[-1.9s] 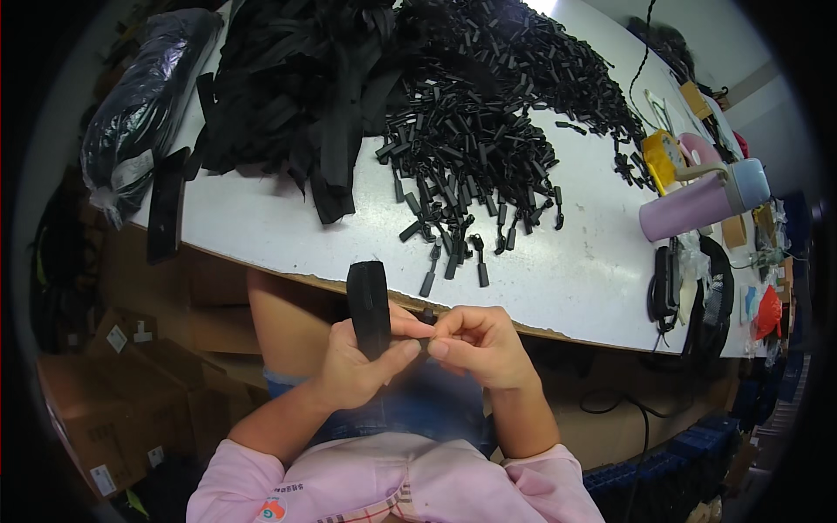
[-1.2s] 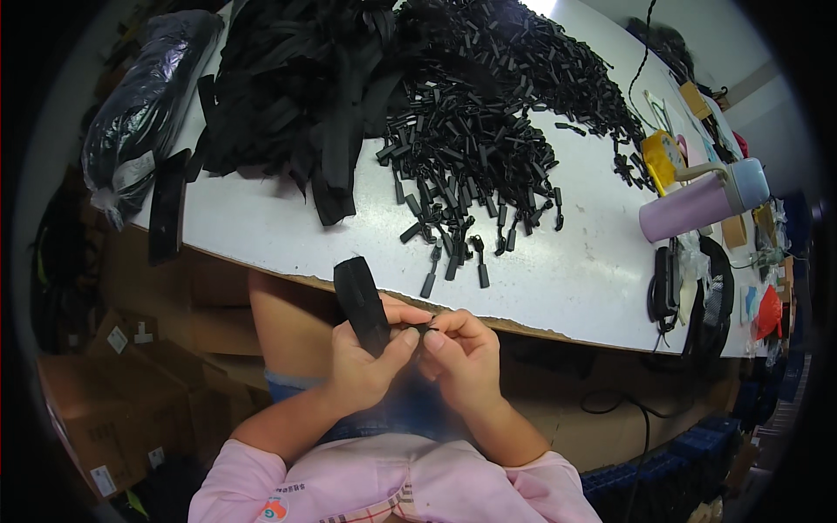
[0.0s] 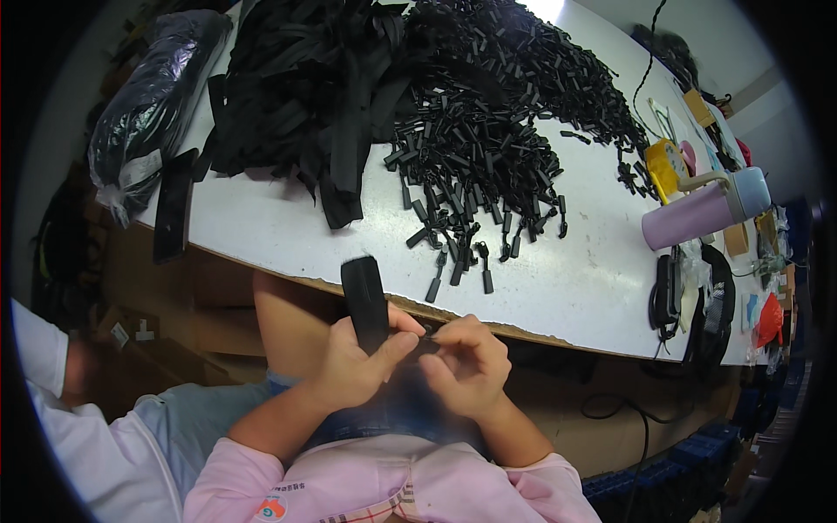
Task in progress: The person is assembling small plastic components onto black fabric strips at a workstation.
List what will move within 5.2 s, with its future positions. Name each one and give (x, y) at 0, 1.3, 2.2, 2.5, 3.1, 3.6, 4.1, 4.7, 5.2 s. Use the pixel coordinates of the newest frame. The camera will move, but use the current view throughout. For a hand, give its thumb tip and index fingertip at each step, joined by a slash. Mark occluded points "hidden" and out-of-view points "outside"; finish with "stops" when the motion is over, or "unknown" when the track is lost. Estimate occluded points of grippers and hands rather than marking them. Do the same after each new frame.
bunch of black zipper strips: (366, 303) (386, 331) (369, 312) (391, 326) (403, 335) (391, 344) (368, 375) (395, 354) (390, 338)
black zipper strip: hidden hidden hidden hidden (433, 373) (480, 344) (480, 365) (478, 350) (442, 348)
left hand: (416, 343)/(420, 336) (424, 344)/(427, 329) (395, 345)/(392, 330) (392, 340)/(392, 324) (413, 366)/(424, 370) (431, 381)/(428, 366) (407, 403)/(400, 394) (414, 385)/(409, 374) (415, 365)/(412, 362)
right hand: (428, 351)/(437, 338) (436, 344)/(431, 336) (441, 336)/(453, 309) (433, 361)/(430, 351) (466, 367)/(466, 355) (440, 372)/(435, 363) (444, 385)/(442, 383) (461, 353)/(465, 348) (432, 349)/(435, 338)

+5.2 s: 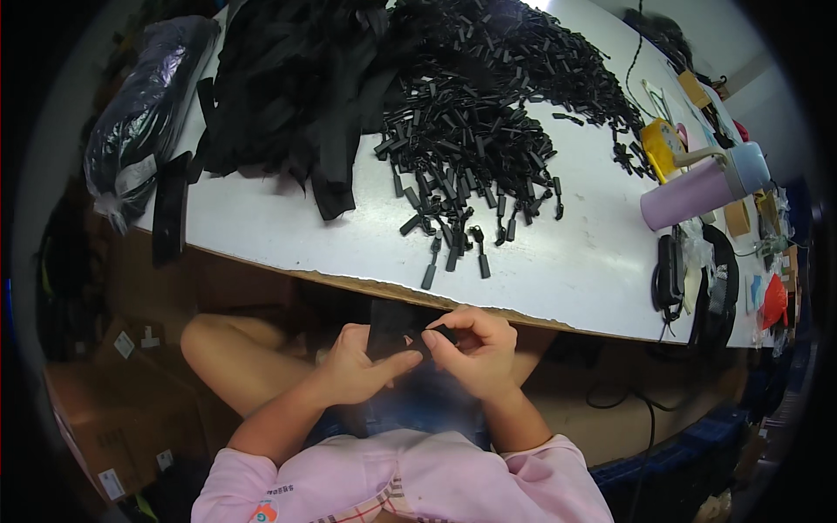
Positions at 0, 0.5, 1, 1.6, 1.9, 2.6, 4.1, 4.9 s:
bunch of black zipper strips: (388, 328) (373, 318) (378, 315) (370, 324) (369, 312) hidden (353, 293) (378, 312)
black zipper strip: (441, 336) (415, 323) (409, 328) (409, 340) (408, 338) (405, 341) (393, 310) (411, 332)
black zipper slider: (498, 234) (498, 234) (498, 234) (498, 234) (498, 234) (498, 234) (503, 247) (405, 293)
left hand: (414, 355)/(411, 352) (411, 336)/(412, 336) (410, 330)/(410, 331) (408, 347)/(410, 343) (411, 341)/(415, 340) (405, 354)/(404, 343) (395, 319)/(400, 313) (408, 334)/(406, 325)
right hand: (430, 338)/(433, 327) (419, 334)/(423, 313) (419, 332)/(421, 317) (416, 345)/(417, 327) (419, 340)/(419, 326) (419, 350)/(415, 335) (505, 291)/(505, 280) (428, 334)/(423, 319)

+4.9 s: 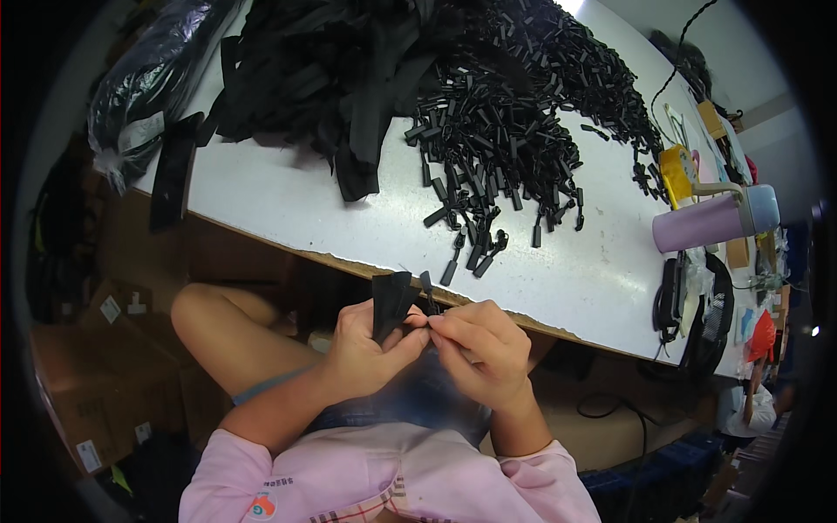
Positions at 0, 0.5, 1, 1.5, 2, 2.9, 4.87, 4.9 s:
bunch of black zipper strips: (391, 303) (365, 316) (371, 301) (377, 311) (353, 295) (383, 370) (363, 298) (362, 298)
black zipper strip: (425, 328) (427, 323) (429, 334) (427, 332) (410, 342) hidden hidden hidden
black zipper slider: (487, 261) (487, 261) (487, 261) (487, 261) (487, 261) (487, 261) (426, 289) (430, 287)
left hand: (421, 330)/(420, 320) (421, 328)/(422, 307) (426, 335)/(435, 319) (420, 339)/(425, 315) (403, 320)/(402, 314) (420, 350)/(426, 343) (413, 316)/(413, 293) (414, 319)/(414, 294)
right hand: (443, 332)/(442, 317) (430, 325)/(440, 315) (436, 335)/(437, 332) (430, 335)/(431, 337) (409, 361)/(412, 344) (433, 338)/(435, 334) (424, 318)/(431, 307) (424, 316)/(431, 307)

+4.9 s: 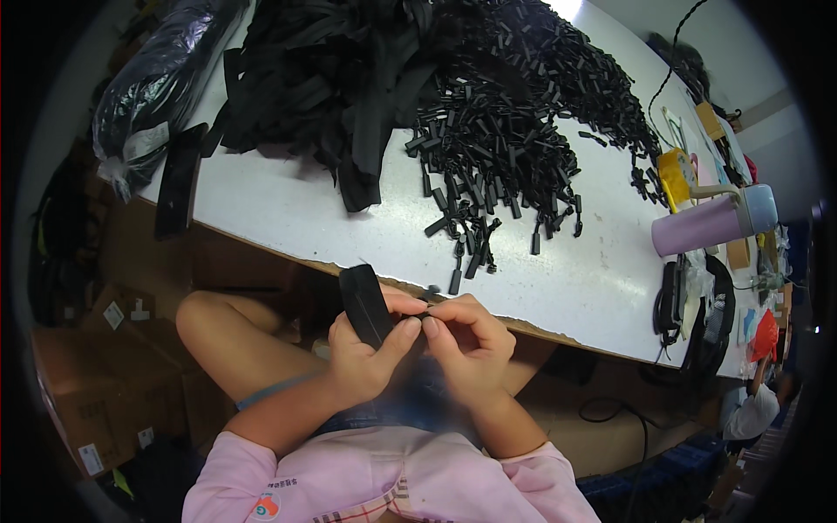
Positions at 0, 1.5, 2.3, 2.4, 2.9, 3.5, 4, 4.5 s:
bunch of black zipper strips: (366, 306) (368, 318) (384, 312) (383, 314) (375, 325) (380, 309) (378, 304) (387, 302)
black zipper slider: (432, 294) (429, 328) (436, 325) (435, 322) hidden hidden hidden hidden
black zipper slider: hidden hidden hidden hidden (492, 261) (492, 261) (492, 261) (508, 257)
left hand: (417, 325)/(417, 302) (419, 347)/(409, 334) (427, 342)/(426, 333) (428, 342)/(425, 332) (422, 347)/(417, 341) (422, 347)/(421, 323) (419, 327)/(424, 324) (433, 328)/(432, 315)
right hand: (427, 323)/(433, 314) (432, 342)/(443, 327) (433, 339)/(441, 328) (434, 340)/(440, 329) (433, 354)/(439, 341) (432, 335)/(431, 325) (466, 310)/(476, 297) (517, 272)/(519, 262)

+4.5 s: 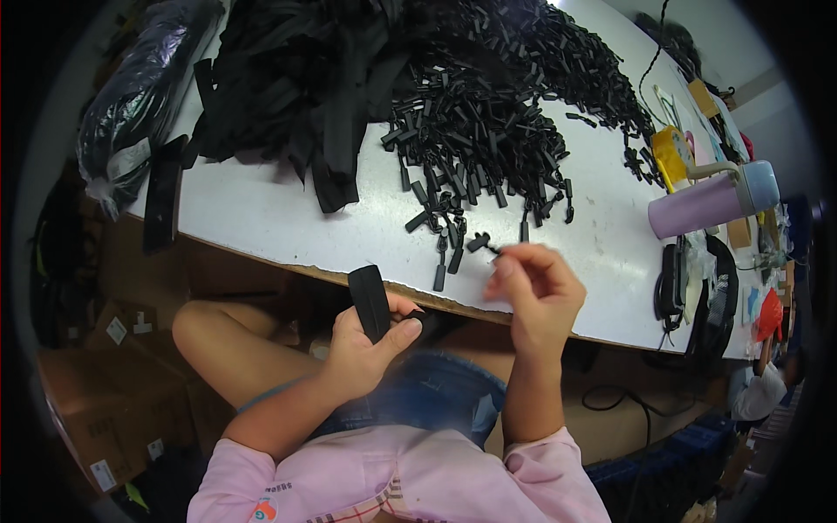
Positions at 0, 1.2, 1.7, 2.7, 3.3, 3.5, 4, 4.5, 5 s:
black zipper strip: hidden hidden hidden (423, 345) (413, 317) (419, 313) (419, 316) (423, 325) (417, 319)
black zipper slider: (492, 248) (427, 329) (428, 321) hidden hidden hidden hidden hidden hidden
black zipper slider: hidden (460, 266) (460, 266) (460, 266) (464, 271) (468, 279) (456, 278) (427, 288) (417, 299)
left hand: (419, 326)/(418, 313) (419, 335)/(424, 316) (413, 330)/(416, 313) (414, 349)/(420, 324) (415, 323)/(415, 308) (414, 317)/(414, 302) (412, 319)/(412, 305) (417, 328)/(418, 319) (414, 324)/(414, 295)
right hand: (503, 263)/(505, 253) (437, 336)/(436, 335) (424, 339)/(426, 333) (431, 342)/(431, 338) (476, 277)/(484, 269) (471, 285)/(482, 273) (455, 296)/(465, 289) (437, 330)/(437, 313) (433, 320)/(441, 304)

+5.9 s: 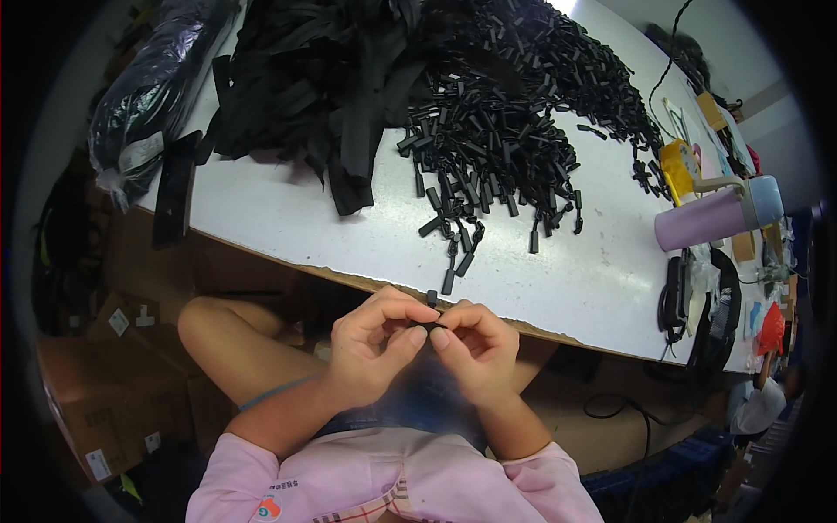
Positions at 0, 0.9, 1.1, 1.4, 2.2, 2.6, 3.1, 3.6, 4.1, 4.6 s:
black zipper strip: (428, 333) (402, 342) (386, 307) hidden hidden hidden hidden hidden hidden hidden
second bunch of black zipper strips: (353, 177) (353, 177) (353, 177) (363, 173) (384, 212) (415, 270) (387, 265) (342, 333) (387, 302) (401, 303)
left hand: (420, 335)/(431, 315) (389, 329)/(389, 323) (379, 314)/(375, 296) (370, 301)/(369, 289) (400, 200)/(414, 199) (419, 318)/(423, 319) (406, 309)/(417, 314) (273, 350)/(293, 261) (400, 325)/(394, 311) (410, 357)/(413, 315)
right hand: (435, 332)/(435, 327) (404, 364)/(406, 347) (394, 335)/(401, 302) (339, 132)/(410, 80) (411, 314)/(429, 246) (427, 296)/(441, 271) (424, 320)/(449, 260) (435, 359)/(409, 329) (458, 331)/(491, 306) (430, 310)/(417, 310)

